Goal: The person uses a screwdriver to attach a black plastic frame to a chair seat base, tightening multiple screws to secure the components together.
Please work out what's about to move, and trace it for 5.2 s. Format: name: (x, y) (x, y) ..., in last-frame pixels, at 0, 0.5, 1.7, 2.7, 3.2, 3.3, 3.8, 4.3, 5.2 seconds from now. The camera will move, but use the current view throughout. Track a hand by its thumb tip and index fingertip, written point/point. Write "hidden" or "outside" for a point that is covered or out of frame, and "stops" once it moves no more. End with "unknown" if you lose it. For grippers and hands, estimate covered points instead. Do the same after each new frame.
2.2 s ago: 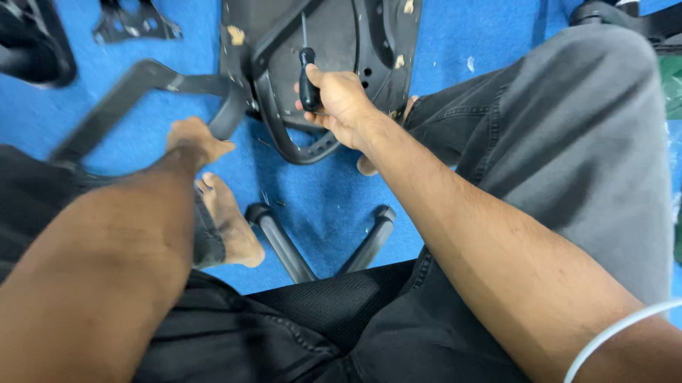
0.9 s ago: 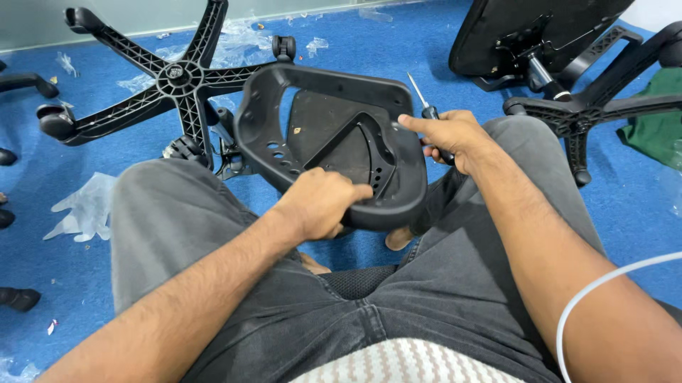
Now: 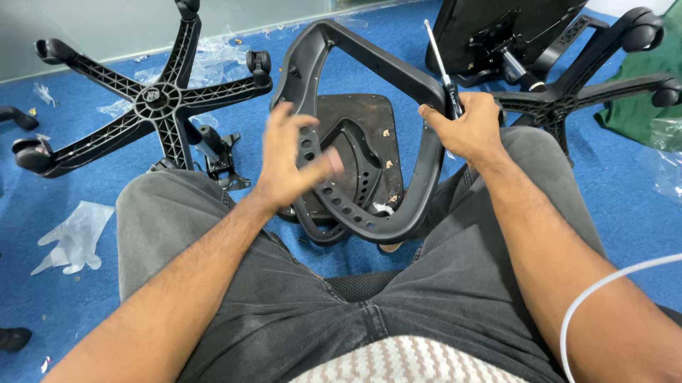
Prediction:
black plastic armrest frame: (360, 130) (350, 134) (330, 147) (329, 161) (323, 153) (328, 151) (324, 152) (317, 147) (322, 133)
black-handled screwdriver: (449, 85) (449, 95) (365, 130) (375, 142) (364, 142) (363, 135) (366, 136) (358, 137) (358, 118)
left hand: (338, 167)/(309, 123) (300, 123)/(300, 126) (303, 135)/(293, 121) (308, 155)/(296, 126) (301, 150)/(288, 123) (303, 150)/(290, 123) (302, 150)/(287, 125) (297, 147)/(283, 128) (297, 135)/(289, 123)
right hand: (423, 111)/(435, 120) (421, 121)/(436, 130) (377, 135)/(375, 124) (389, 155)/(399, 135) (381, 157)/(384, 143) (380, 142)/(378, 122) (381, 142)/(388, 127) (384, 148)/(390, 132) (372, 127)/(380, 89)

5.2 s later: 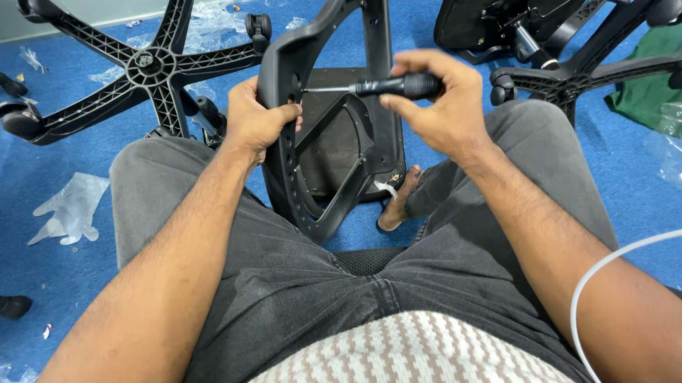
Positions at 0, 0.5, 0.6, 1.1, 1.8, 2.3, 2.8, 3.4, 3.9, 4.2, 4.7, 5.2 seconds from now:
black plastic armrest frame: (328, 106) (327, 115) (323, 118) (323, 132) (322, 134) (327, 147) (321, 141) (327, 137) (324, 135) (326, 135) (329, 119) (349, 106)
black-handled screwdriver: (368, 88) (369, 92) (361, 93) (366, 112) (363, 122) (367, 137) (361, 130) (365, 119) (362, 136) (366, 125) (375, 122) (377, 122)
left hand: (301, 109)/(294, 96) (297, 120)/(289, 106) (294, 124)/(288, 109) (295, 135)/(285, 118) (293, 138)/(284, 118) (299, 145)/(293, 123) (297, 140)/(292, 125) (300, 138)/(291, 118) (301, 134)/(289, 111) (302, 135)/(291, 108) (310, 121)/(293, 97) (323, 103)/(311, 97)
right hand: (383, 98)/(393, 56) (379, 92)/(381, 76) (377, 93)/(382, 88) (381, 114)/(387, 103) (380, 135)/(380, 123) (379, 138)/(384, 149) (372, 126)/(383, 143) (381, 127)/(379, 109) (373, 136)/(374, 148) (382, 132)/(382, 121) (395, 127)/(393, 140) (359, 127)/(371, 144)

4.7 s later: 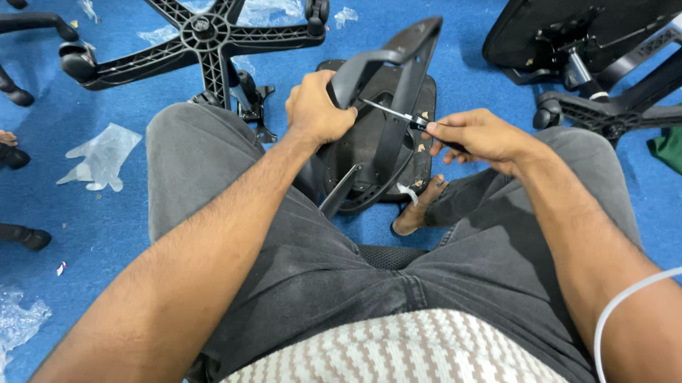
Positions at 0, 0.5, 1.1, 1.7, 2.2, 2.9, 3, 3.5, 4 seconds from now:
black plastic armrest frame: (373, 112) (396, 102) (423, 105) (419, 110) (407, 118) (371, 112) (371, 112) (372, 108) (364, 98)
black-handled screwdriver: (416, 122) (419, 122) (442, 69) (421, 82) (384, 108) (401, 99) (399, 100) (390, 107) (389, 88)
left hand: (354, 110)/(341, 85) (371, 95)/(360, 87) (387, 109)/(377, 89) (383, 115)/(368, 74) (356, 120)/(360, 101) (349, 119)/(349, 92) (348, 117)/(349, 91) (348, 116)/(350, 84) (342, 109)/(340, 76)
right hand: (436, 131)/(431, 143) (401, 125)/(409, 143) (421, 64)/(398, 59) (381, 105)/(392, 101) (361, 149)/(365, 145) (412, 109)/(411, 91) (410, 108)/(410, 88) (403, 110)/(399, 122) (404, 98)/(411, 92)

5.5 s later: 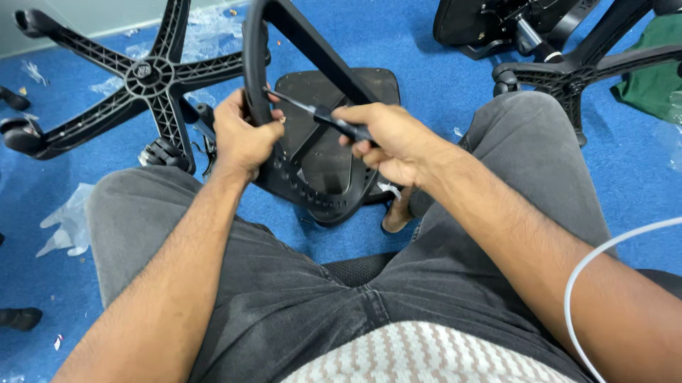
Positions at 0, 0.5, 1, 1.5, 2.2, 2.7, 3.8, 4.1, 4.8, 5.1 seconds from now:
black plastic armrest frame: (304, 106) (313, 123) (301, 102) (313, 134) (291, 144) (288, 148) (273, 141) (287, 133) (301, 135) (301, 139)
black-handled screwdriver: (322, 114) (327, 107) (318, 117) (326, 145) (298, 157) (295, 164) (288, 108) (291, 95) (297, 95) (298, 97)
left hand: (282, 122)/(274, 95) (286, 134)/(283, 111) (285, 121)/(268, 92) (312, 160)/(285, 122) (270, 85)/(272, 109) (256, 92)/(263, 110) (206, 72)/(229, 93) (205, 73)/(246, 82) (232, 66)/(265, 85) (235, 67)/(264, 88)
right hand: (335, 123)/(332, 122) (338, 117)/(338, 96) (332, 119)/(337, 125) (331, 160)/(333, 144) (311, 174)/(302, 151) (302, 163)/(306, 168) (295, 104)/(304, 98) (300, 94)/(305, 93) (305, 93)/(309, 96) (307, 95)/(311, 99)

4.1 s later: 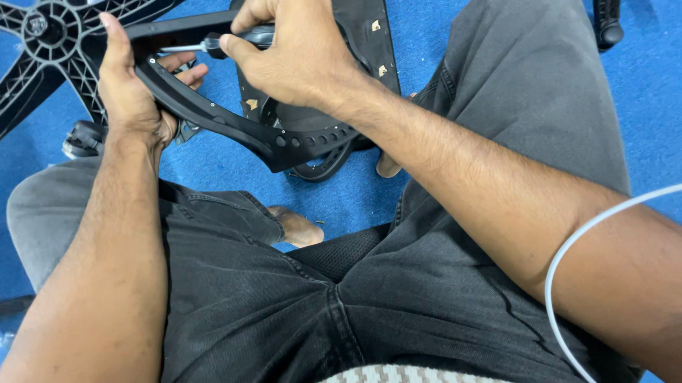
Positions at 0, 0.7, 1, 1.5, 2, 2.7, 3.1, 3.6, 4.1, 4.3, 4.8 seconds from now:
black plastic armrest frame: (240, 94) (253, 95) (255, 99) (242, 104) (253, 124) (249, 133) (250, 137) (247, 135) stops
black-handled screwdriver: (216, 45) (223, 43) (226, 46) (223, 54) (248, 89) (259, 111) (267, 112) (265, 114) (267, 110) (265, 116) (270, 117)
left hand: (97, 26)/(172, 30) (122, 11)/(193, 32) (131, 12)/(194, 37) (151, 17)/(188, 42) (169, 22)/(216, 60) (212, 73)/(231, 85) (205, 73)/(226, 84) (199, 70)/(221, 80) (195, 67)/(218, 78) (200, 67)/(224, 80) (204, 66)/(228, 76)
right hand: (228, 41)/(236, 39) (234, 38)/(242, 41) (238, 41)/(246, 46) (250, 71)/(241, 43) (266, 106)/(260, 76) (267, 122)/(276, 111) (281, 119)/(288, 109) (278, 109)/(281, 121) (269, 115)/(274, 121) (276, 119)/(281, 126) (277, 122)/(282, 131)

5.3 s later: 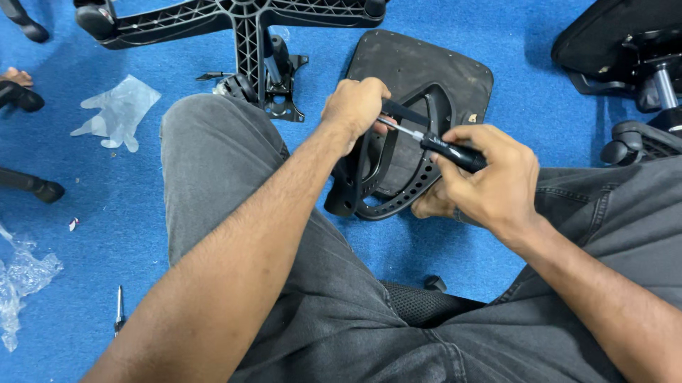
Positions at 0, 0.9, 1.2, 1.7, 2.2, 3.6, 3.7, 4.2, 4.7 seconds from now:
black plastic armrest frame: (364, 151) (376, 157) (371, 157) (376, 141) (387, 117) (377, 142) (376, 145) (376, 151) (377, 162)
black-handled screwdriver: (432, 141) (423, 157) (431, 149) (425, 141) (422, 146) (426, 134) (428, 132) (417, 149) (416, 154)
left hand: (382, 89)/(386, 104) (386, 90)/(385, 114) (383, 90)/(384, 110) (383, 75)/(389, 92) (388, 77)/(396, 92) (383, 71)/(384, 90) (387, 72)/(379, 95) (390, 97)/(381, 109) (384, 107)/(370, 126)
right hand: (440, 156)/(445, 155) (428, 176)/(433, 167) (434, 166)/(444, 146) (430, 158)/(432, 145) (427, 160)/(425, 155) (435, 151)/(437, 134) (435, 148)/(440, 128) (425, 146)/(425, 157) (429, 161)/(431, 163)

